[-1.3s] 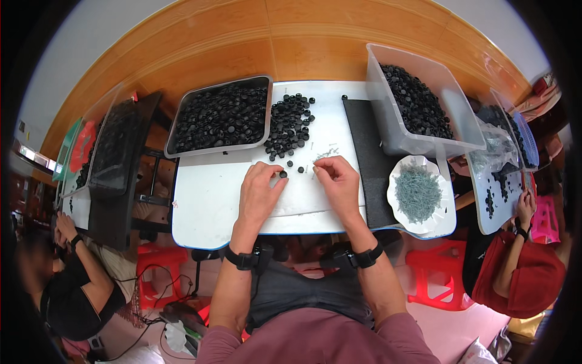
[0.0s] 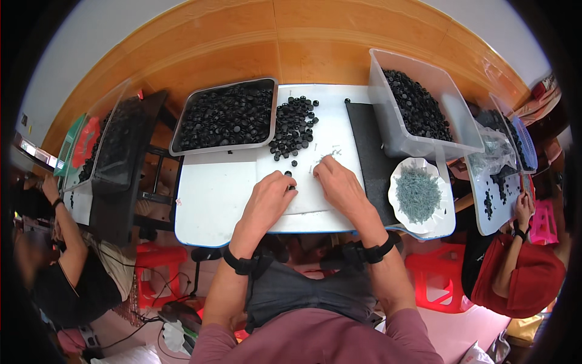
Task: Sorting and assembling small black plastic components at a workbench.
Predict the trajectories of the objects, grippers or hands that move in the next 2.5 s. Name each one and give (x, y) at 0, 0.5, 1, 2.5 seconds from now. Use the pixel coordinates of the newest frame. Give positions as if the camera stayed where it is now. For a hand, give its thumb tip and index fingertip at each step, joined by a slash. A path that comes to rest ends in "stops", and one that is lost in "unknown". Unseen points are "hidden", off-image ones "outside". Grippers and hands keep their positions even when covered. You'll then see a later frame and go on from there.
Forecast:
small black plastic cap: (292, 187) (306, 177) (306, 178) (281, 167)
left hand: (293, 191)/(293, 183) (304, 182)/(303, 174) (304, 185)/(302, 176) (281, 172)/(279, 164)

